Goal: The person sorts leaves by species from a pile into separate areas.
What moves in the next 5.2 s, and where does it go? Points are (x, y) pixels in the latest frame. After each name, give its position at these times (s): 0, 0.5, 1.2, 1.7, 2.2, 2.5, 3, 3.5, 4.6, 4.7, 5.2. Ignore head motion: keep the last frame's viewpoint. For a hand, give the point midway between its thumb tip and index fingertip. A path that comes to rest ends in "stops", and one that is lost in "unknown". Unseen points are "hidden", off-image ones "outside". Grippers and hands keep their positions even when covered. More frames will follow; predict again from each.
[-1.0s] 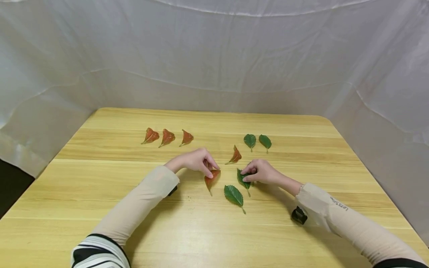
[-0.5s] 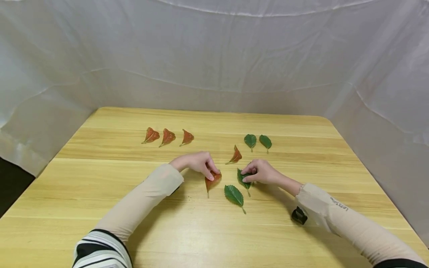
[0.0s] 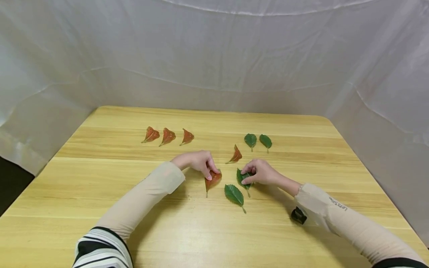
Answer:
broad green leaf: (243, 178) (242, 178) (247, 170) (257, 162) (266, 155) (273, 149) (279, 144) (282, 142) stops
right hand: (243, 179) (243, 179) (249, 170) (260, 163) (270, 156) (278, 151) (284, 146) stops

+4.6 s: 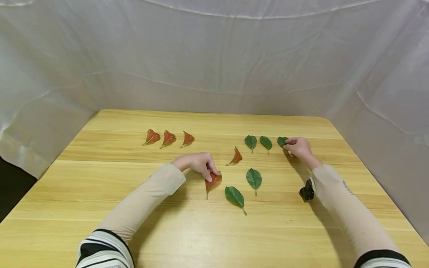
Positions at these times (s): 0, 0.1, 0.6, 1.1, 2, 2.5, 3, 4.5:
left hand: (216, 178) (216, 178) (216, 178) (216, 178) (217, 178) (217, 178) (217, 178) (238, 159)
right hand: (286, 145) (286, 145) (284, 144) (272, 152) (245, 177) (239, 188) (238, 194) (238, 196)

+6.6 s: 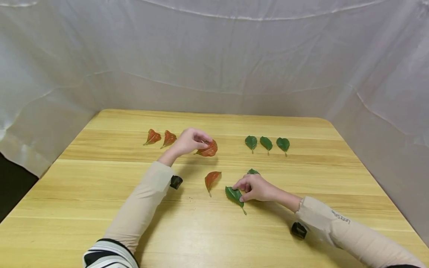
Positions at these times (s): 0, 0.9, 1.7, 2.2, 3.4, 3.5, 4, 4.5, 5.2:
curled red leaf: (209, 149) (173, 145) (144, 148) (139, 153) (137, 158) stops
left hand: (211, 144) (174, 138) (144, 141) (138, 147) (137, 139) (138, 137) (155, 135) (176, 142) (203, 157)

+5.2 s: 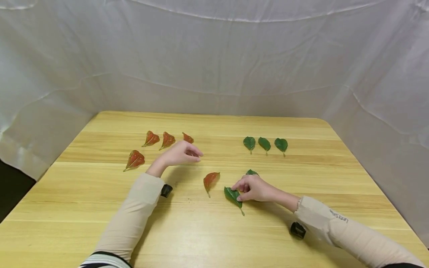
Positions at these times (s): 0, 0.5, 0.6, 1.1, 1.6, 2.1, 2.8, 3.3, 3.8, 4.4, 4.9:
long green leaf: (233, 197) (233, 197) (233, 197) (233, 197) (234, 197) (235, 196) (247, 174) (255, 163) stops
left hand: (202, 158) (213, 172) (215, 174) (218, 181) stops
right hand: (236, 195) (234, 195) (234, 195) (233, 197) (233, 197) (235, 194) (249, 172) (258, 163) (258, 166) (257, 165) (254, 173)

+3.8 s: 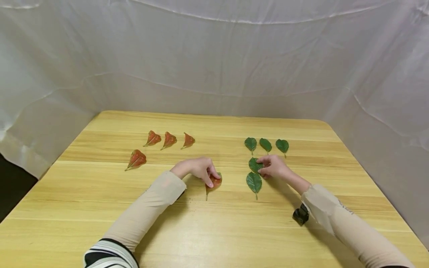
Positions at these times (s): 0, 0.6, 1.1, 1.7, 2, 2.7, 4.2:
red-orange leaf: (214, 182) (214, 183) (214, 183) (214, 183) (214, 183) (214, 181) (208, 192)
left hand: (218, 182) (218, 182) (218, 182) (218, 183) (218, 182) (219, 174) (204, 187)
right hand: (259, 167) (258, 166) (255, 174) (252, 182) stops

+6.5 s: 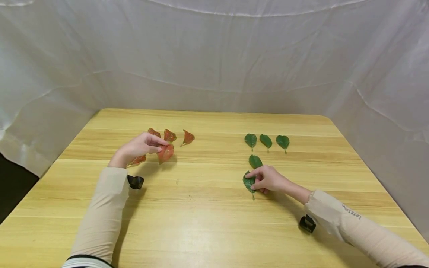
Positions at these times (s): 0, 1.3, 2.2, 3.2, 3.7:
red-orange leaf: (166, 153) (157, 160) stops
left hand: (166, 148) (160, 146) (186, 149) (215, 177) (216, 186)

